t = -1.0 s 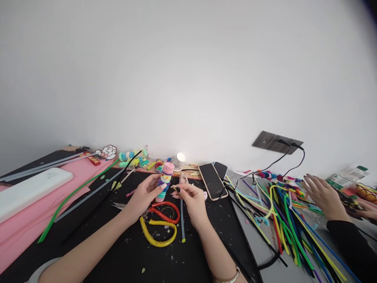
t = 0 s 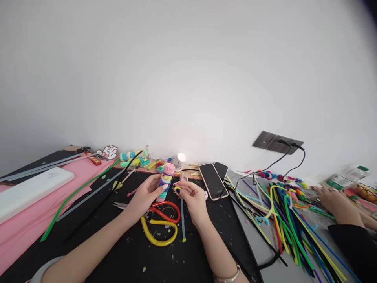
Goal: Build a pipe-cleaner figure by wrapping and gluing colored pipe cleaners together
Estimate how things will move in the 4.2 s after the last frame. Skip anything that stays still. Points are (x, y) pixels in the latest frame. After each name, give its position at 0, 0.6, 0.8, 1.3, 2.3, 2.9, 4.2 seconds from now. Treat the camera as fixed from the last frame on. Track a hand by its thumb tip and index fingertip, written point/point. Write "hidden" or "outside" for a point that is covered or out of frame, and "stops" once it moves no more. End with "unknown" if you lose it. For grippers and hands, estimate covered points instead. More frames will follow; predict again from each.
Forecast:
multicolored pipe-cleaner figure: (165, 182) (164, 182) (161, 181) (165, 181) (165, 183) (157, 179) (156, 180)
pink hot glue gun: (186, 182) (186, 182) (186, 182) (186, 182) (186, 182) (184, 186) (181, 189)
tiny yellow pipe-cleaner piece: (178, 190) (176, 188) (175, 189) (175, 186) (175, 187) (172, 199) (172, 199)
left hand: (168, 184)/(166, 177) (165, 184)/(160, 176) (162, 182)/(154, 180) (166, 185)/(166, 182) (166, 185)/(165, 178) (160, 180)/(149, 172) (161, 186)/(157, 170)
right hand: (177, 190)/(178, 184) (176, 191)/(175, 187) (175, 191)/(173, 185) (176, 190)/(175, 185) (177, 189)/(176, 189) (187, 190)/(180, 182) (177, 194)/(176, 195)

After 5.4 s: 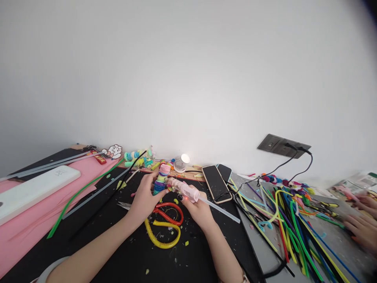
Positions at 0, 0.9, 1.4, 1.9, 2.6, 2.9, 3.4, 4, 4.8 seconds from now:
multicolored pipe-cleaner figure: (161, 181) (160, 180) (154, 178) (158, 179) (161, 181) (166, 185) (170, 186) stops
pink hot glue gun: (186, 190) (195, 183) (192, 188) (195, 186) stops
tiny yellow pipe-cleaner piece: (176, 201) (176, 201) (176, 201) (176, 201) (178, 188) (177, 188) (175, 189) stops
left hand: (166, 188)/(162, 172) (165, 185)/(160, 173) (159, 181)/(153, 170) (163, 184)/(158, 172) (168, 189)/(161, 173) (171, 193)/(165, 179) (173, 194)/(169, 180) (172, 195)/(171, 182) (172, 195)/(173, 182)
right hand: (182, 197)/(181, 195) (192, 188)/(191, 177) (196, 193)/(193, 184) (180, 202)/(178, 202) (182, 190)/(178, 190) (179, 190)/(178, 189) (178, 190)/(178, 192) stops

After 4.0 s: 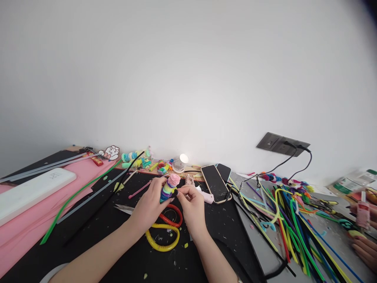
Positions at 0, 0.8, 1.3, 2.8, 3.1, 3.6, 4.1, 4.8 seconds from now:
multicolored pipe-cleaner figure: (169, 188) (170, 188) (168, 187) (166, 180) (166, 179) (166, 180) (165, 180) (156, 173)
left hand: (170, 196)/(169, 182) (170, 196)/(171, 183) (170, 194)/(169, 180) (165, 179)/(169, 177) (165, 180)/(168, 178) (165, 180)/(169, 178) (165, 180)/(168, 179) (153, 172)/(156, 176)
right hand: (178, 191)/(177, 194) (179, 192)/(176, 194) (182, 189)/(183, 191) (188, 189)/(185, 186) unknown

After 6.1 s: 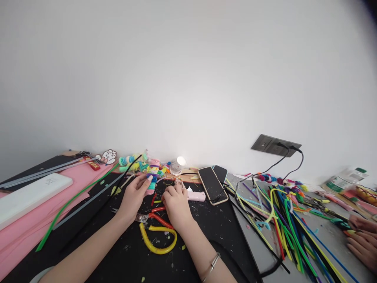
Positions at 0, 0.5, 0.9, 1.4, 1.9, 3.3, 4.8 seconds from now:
multicolored pipe-cleaner figure: (152, 178) (157, 182) (156, 186) (157, 185) (160, 183) stops
longer yellow pipe-cleaner piece: (160, 202) (171, 190) (178, 187) (174, 189) (170, 196) (185, 194) (185, 193)
left hand: (152, 177)/(152, 174) (157, 184)/(151, 180) (157, 190)/(150, 192) (159, 187)/(159, 189) (166, 191)/(166, 191) (161, 194)/(154, 211) (166, 190)/(165, 205)
right hand: (166, 198)/(163, 200) (178, 193)/(174, 193) (184, 192)/(181, 190) (182, 194)/(178, 191) (172, 198)/(171, 199) (182, 201)/(187, 210) (186, 189)/(186, 201)

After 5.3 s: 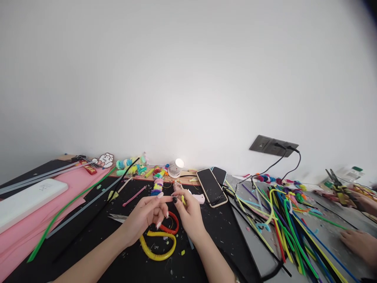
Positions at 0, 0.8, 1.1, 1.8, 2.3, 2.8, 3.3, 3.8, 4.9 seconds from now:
longer yellow pipe-cleaner piece: (183, 200) (195, 198) (177, 213) (178, 206) (178, 201) (177, 205) (175, 207) (181, 201) (179, 201)
left hand: (165, 195)/(174, 198) (156, 191)/(165, 191) (156, 188)/(161, 189) (173, 206)/(171, 204) (167, 199)/(166, 195) (165, 196)/(165, 198) (166, 196)/(164, 200) (173, 214)/(165, 220) (169, 206)/(165, 216)
right hand: (178, 197)/(174, 198) (186, 194)/(184, 203) (167, 211)/(165, 218) unknown

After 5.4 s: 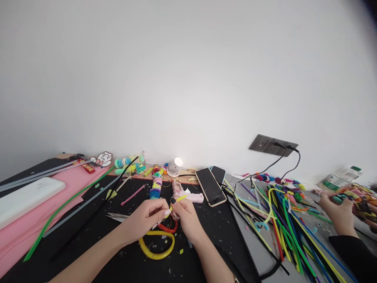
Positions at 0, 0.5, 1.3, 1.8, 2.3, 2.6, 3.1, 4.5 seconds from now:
longer yellow pipe-cleaner piece: (178, 200) (179, 198) (179, 199) (175, 199) (173, 203) stops
left hand: (171, 209)/(162, 220) (167, 201)/(168, 205) (166, 195)/(165, 206) (167, 195)/(163, 205) (164, 194)/(164, 196) (164, 194)/(163, 199) (171, 206)/(163, 214) (170, 207)/(163, 219)

